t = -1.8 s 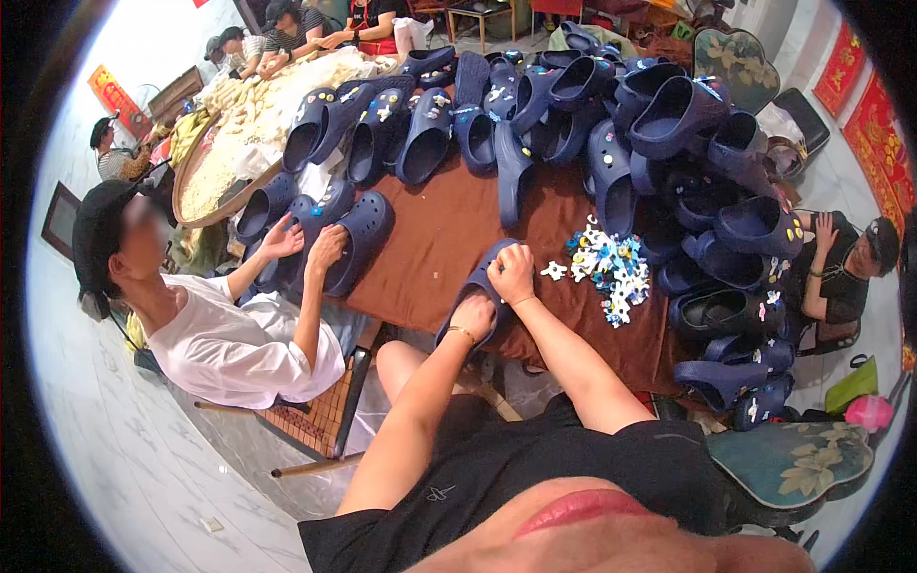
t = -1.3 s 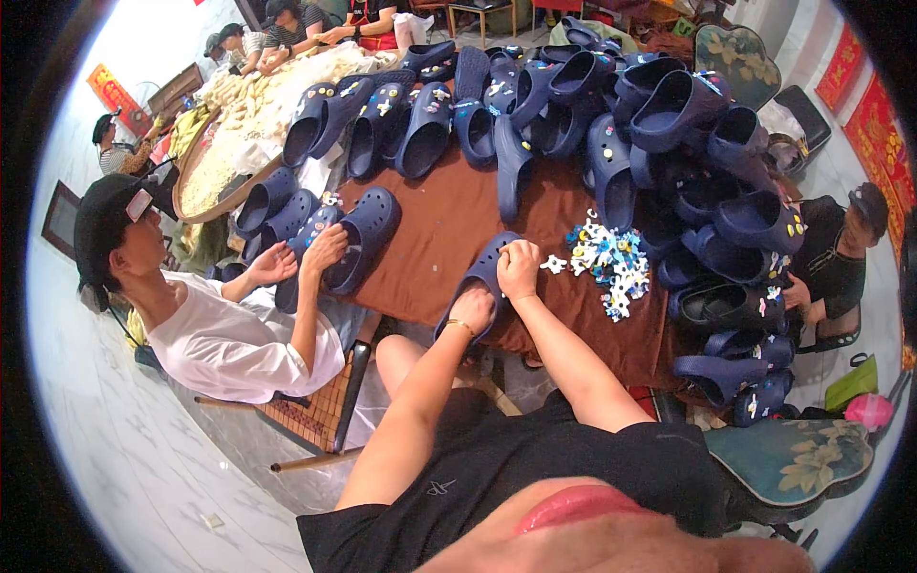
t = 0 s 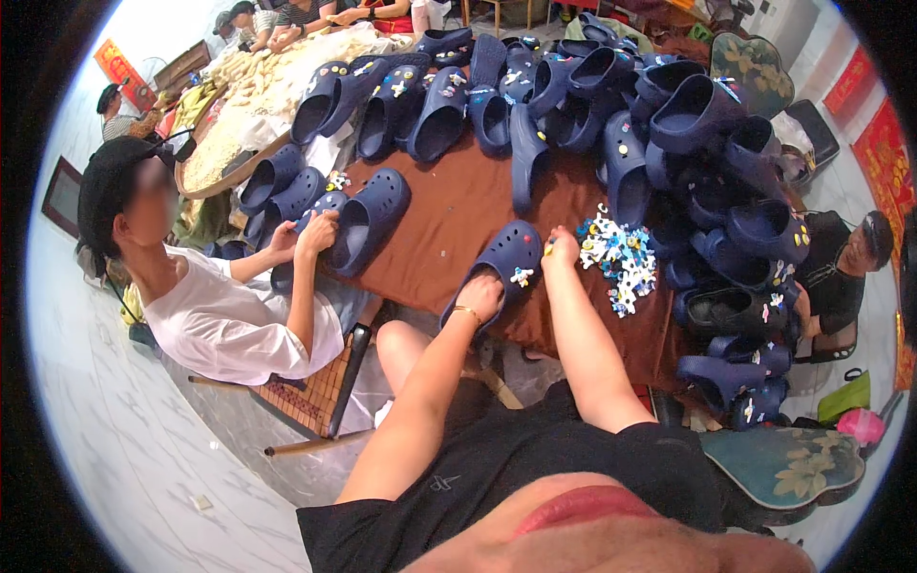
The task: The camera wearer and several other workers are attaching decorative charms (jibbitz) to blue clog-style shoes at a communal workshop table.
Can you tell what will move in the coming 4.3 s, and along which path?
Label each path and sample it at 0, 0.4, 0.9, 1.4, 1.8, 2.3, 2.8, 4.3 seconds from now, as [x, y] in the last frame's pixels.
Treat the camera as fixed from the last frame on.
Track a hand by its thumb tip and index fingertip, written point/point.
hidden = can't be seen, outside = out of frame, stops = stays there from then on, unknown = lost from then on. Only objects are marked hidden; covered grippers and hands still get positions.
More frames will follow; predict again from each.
white astronaut charm: [521, 276] [522, 268] [525, 274] [528, 268] [543, 281] hidden hidden hidden
round yellow charm: hidden [555, 241] [555, 241] [555, 241] [555, 241] [555, 241] hidden [530, 239]
right hand: [563, 228]/[565, 227] [567, 225]/[565, 229] [520, 271]/[541, 261] [516, 263]/[541, 254] [549, 273]/[545, 267] [571, 249]/[579, 236] [565, 235]/[567, 231] [531, 248]/[547, 246]

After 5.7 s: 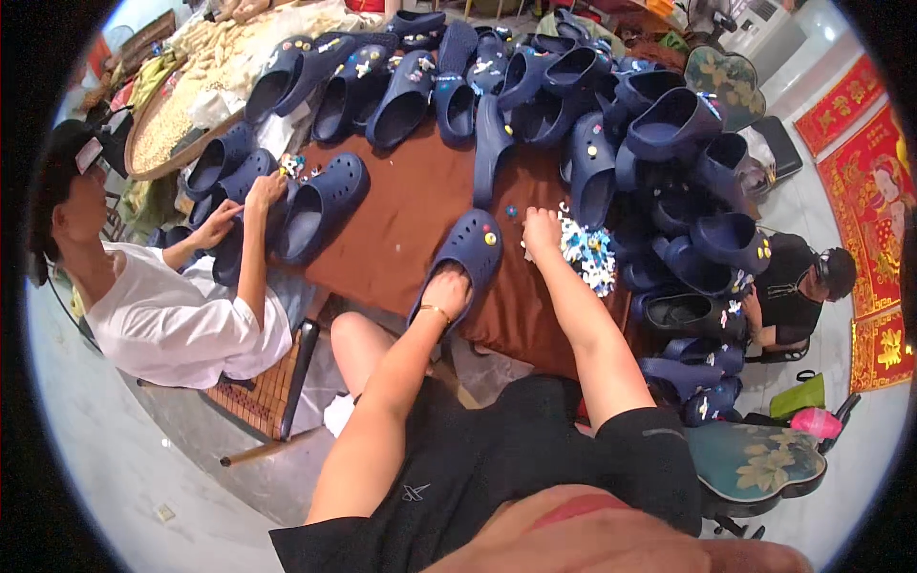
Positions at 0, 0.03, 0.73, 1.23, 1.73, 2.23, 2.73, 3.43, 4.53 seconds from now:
blue flower charm: hidden hidden [511, 243] [489, 250] [480, 256] [484, 266] [486, 275] hidden hidden
right hand: [528, 223]/[532, 217] [527, 221]/[532, 216] [515, 244]/[516, 238] [491, 256]/[497, 251] [484, 268]/[480, 263] [509, 259]/[510, 253] [517, 259]/[521, 249] [470, 234]/[467, 233] [486, 250]/[475, 241]

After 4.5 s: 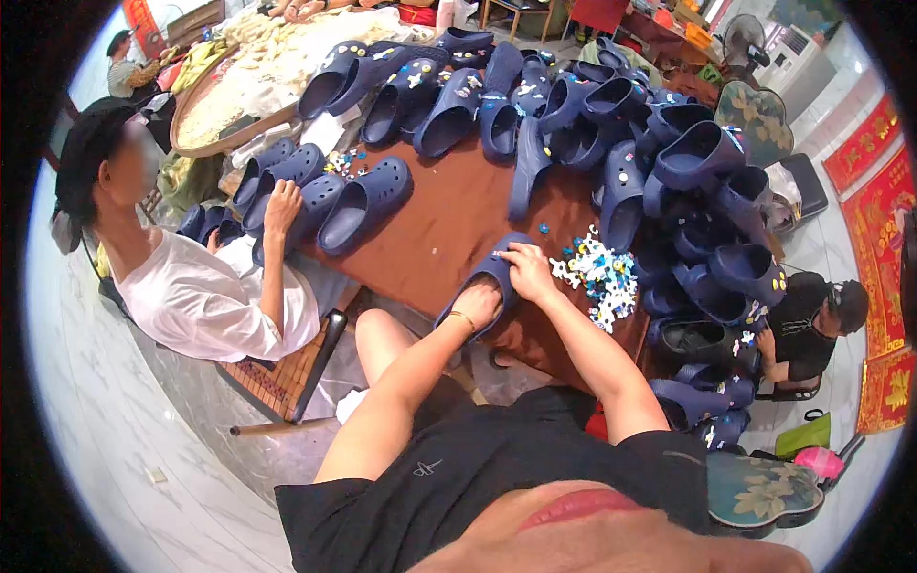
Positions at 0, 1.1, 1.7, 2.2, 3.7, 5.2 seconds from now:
left hand: [500, 305]/[495, 302] [498, 302]/[493, 299] [497, 307]/[493, 304] [497, 302]/[493, 301] [494, 319]/[490, 321] [493, 303]/[489, 305]
right hand: [518, 267]/[509, 257] [540, 237]/[544, 233] [520, 263]/[515, 245] [517, 264]/[514, 241] [508, 301]/[516, 279] [505, 291]/[514, 269]

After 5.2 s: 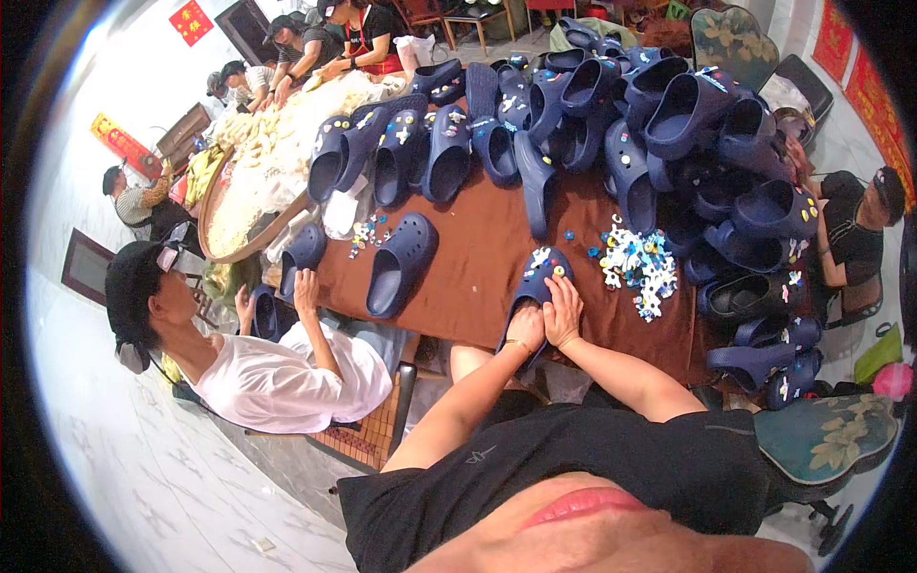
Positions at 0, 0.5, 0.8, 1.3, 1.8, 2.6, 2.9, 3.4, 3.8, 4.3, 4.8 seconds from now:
navy blue clog: [536, 301] [537, 301] [540, 301] [533, 303] [511, 146] [589, 138] [579, 174] stops
navy blue clog: [447, 153] [447, 153] [447, 153] [447, 153] [447, 153] [447, 153] [452, 142] [459, 177] [511, 283] [521, 297] [524, 296]
round yellow charm: [559, 271] [559, 270] [561, 270] [554, 270] [541, 110] [610, 117] [604, 145] stops
blue flower charm: hidden hidden hidden [554, 297] [521, 143] [611, 144] [603, 173] stops
white astronaut charm: [540, 258] [541, 257] [542, 257] [536, 257] [561, 197] [595, 104] [586, 130] stops
white and blue charm: hidden hidden hidden hidden hidden hidden hidden hidden [522, 285] [545, 304] [548, 311]
left hand: [544, 318]/[541, 320] [545, 318]/[541, 320] [544, 318]/[541, 320] [548, 344]/[544, 324] [533, 206]/[522, 192] [576, 170]/[576, 160] [448, 174]/[435, 156] [431, 216]/[426, 207] [452, 306]/[452, 295] [520, 305]/[521, 300] [527, 310]/[524, 307]
right hand: [549, 305]/[552, 282] [550, 305]/[552, 281] [549, 306]/[553, 282] [568, 288]/[570, 272] [557, 308]/[559, 295] [563, 315]/[560, 308] [562, 316]/[560, 309] [560, 315]/[559, 310] [572, 284]/[571, 277] [526, 265]/[526, 257] [522, 270]/[530, 272]

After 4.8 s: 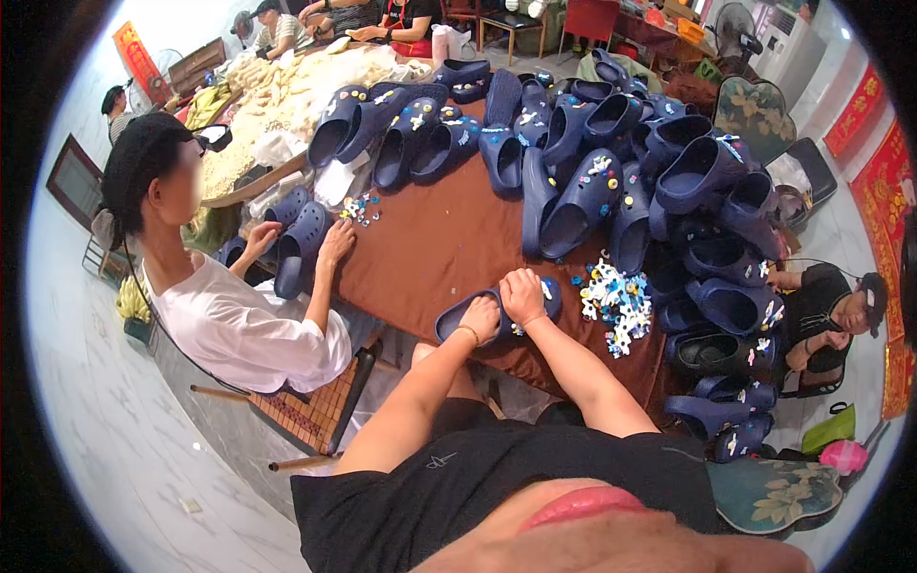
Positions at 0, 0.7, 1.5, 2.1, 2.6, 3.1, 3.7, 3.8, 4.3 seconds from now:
white and blue charm: [517, 328] [515, 329] [519, 326] [516, 330] [521, 310] [522, 315] [521, 306] [523, 305] [519, 319]
right hand: [502, 283]/[509, 287] [503, 277]/[512, 285] [531, 280]/[538, 282] [525, 287]/[536, 294] [603, 271]/[609, 274] [540, 306]/[536, 290] [543, 309]/[545, 304] [534, 310]/[540, 300] [518, 324]/[530, 320]

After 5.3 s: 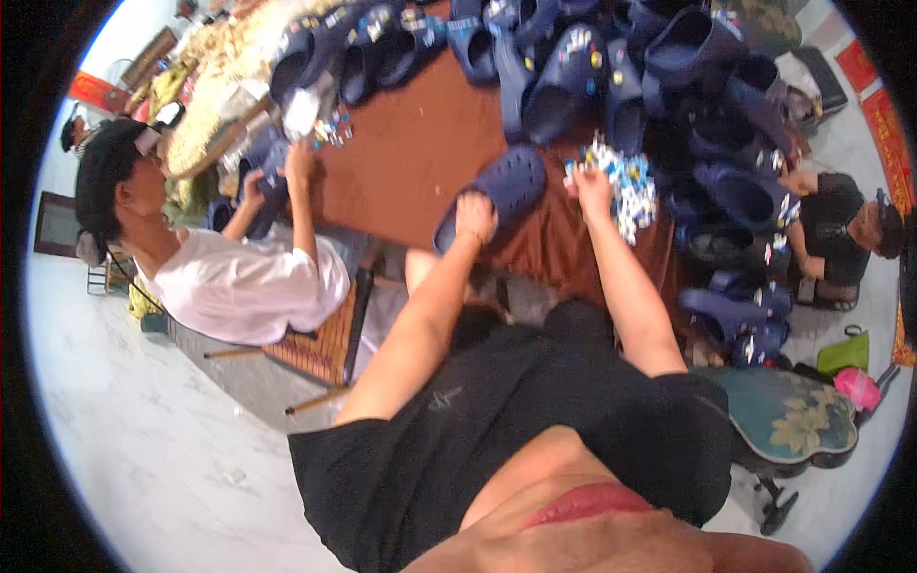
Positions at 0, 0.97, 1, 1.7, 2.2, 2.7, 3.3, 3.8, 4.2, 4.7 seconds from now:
white figure charm: [572, 175] [531, 173] [532, 171] [533, 164] [503, 145] [508, 155] [505, 157] [504, 158] [506, 158] [498, 149]
right hand: [579, 173]/[579, 174] [532, 171]/[550, 187] [531, 170]/[550, 186] [585, 182]/[586, 181] [569, 168]/[572, 167] [525, 183]/[523, 182] [519, 192]/[520, 190] [515, 188]/[522, 184] [514, 191]/[523, 186] [568, 183]/[572, 177]

